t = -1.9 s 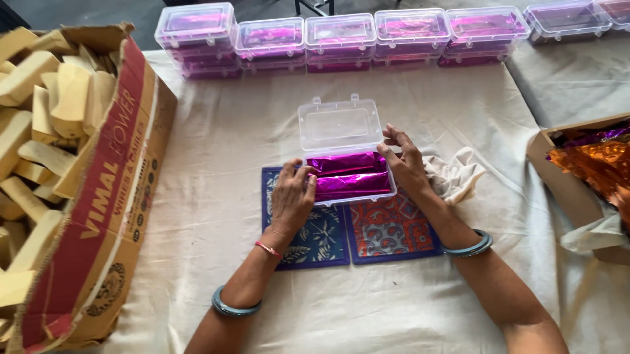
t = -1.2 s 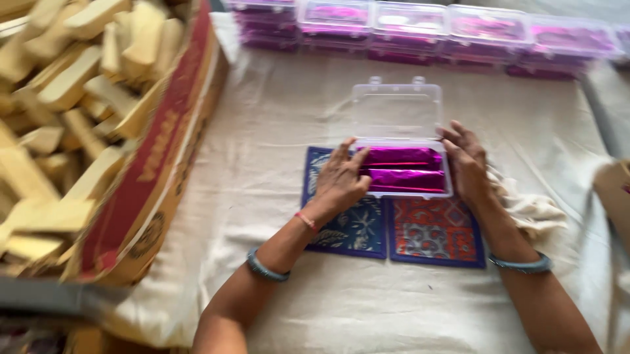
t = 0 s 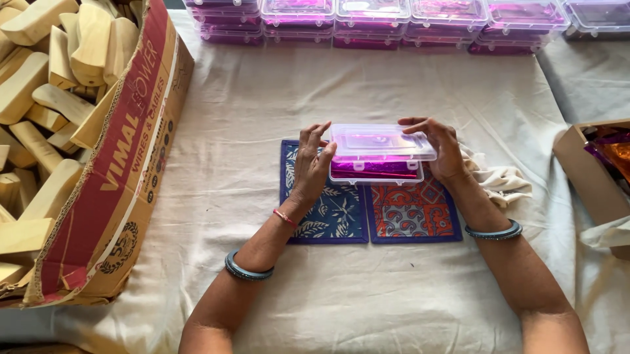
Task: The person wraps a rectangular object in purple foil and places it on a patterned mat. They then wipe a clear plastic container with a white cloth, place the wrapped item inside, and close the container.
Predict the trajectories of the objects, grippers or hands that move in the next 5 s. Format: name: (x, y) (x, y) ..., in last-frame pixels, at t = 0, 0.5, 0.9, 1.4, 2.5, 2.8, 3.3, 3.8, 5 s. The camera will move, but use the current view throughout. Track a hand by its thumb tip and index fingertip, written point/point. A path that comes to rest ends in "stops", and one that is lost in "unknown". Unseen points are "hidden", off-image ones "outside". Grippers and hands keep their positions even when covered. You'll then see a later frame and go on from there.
clear plastic container with purple foil packets: (378, 158) (379, 156) (377, 155) (374, 155) (371, 150) (372, 152) (374, 152) (374, 152) (365, 146)
left hand: (333, 144)/(330, 123) (333, 156)/(336, 133) (331, 158)/(335, 134) (334, 158)/(336, 135) (339, 161)/(340, 131) (339, 161)/(339, 133) (339, 160)/(337, 133) (357, 182)/(343, 134) (325, 140)/(301, 116)
right hand: (437, 118)/(408, 130) (408, 137)/(403, 132) (400, 143)/(398, 134) (392, 145)/(396, 124) (394, 133)/(382, 154) (374, 149)/(374, 167) (397, 136)/(408, 119) (396, 137)/(409, 119) (399, 138)/(414, 119)

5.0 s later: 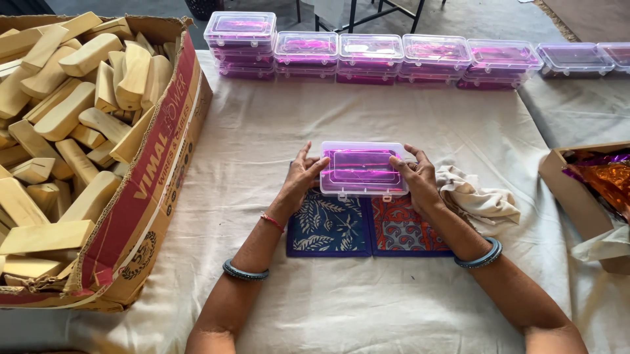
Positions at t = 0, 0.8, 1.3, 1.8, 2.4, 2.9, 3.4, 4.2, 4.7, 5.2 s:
clear plastic container with purple foil packets: (363, 168) (355, 158) (352, 156) (356, 155) (352, 154) (348, 153) (350, 155) (350, 156) (353, 152) (346, 58)
left hand: (328, 161)/(306, 143) (328, 161)/(307, 145) (326, 159)/(309, 145) (330, 159)/(306, 145) (334, 167)/(307, 140) (327, 163)/(308, 141) (326, 162)/(312, 141) (327, 163)/(311, 141) (294, 144)/(307, 141) (339, 166)/(343, 164)
right hand: (394, 160)/(406, 145) (392, 160)/(402, 147) (390, 162)/(383, 161) (393, 162)/(391, 156) (391, 161)/(394, 149) (374, 182)/(370, 157) (373, 181)/(372, 158) (373, 181)/(371, 162) (377, 179)/(376, 158) (362, 86)/(363, 61)

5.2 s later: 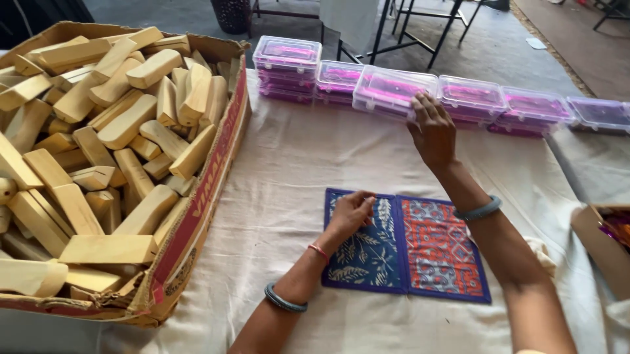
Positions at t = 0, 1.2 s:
clear plastic container with purple foil packets: (395, 93) (347, 65)
right hand: (406, 122)/(412, 99) (368, 82)/(363, 64)

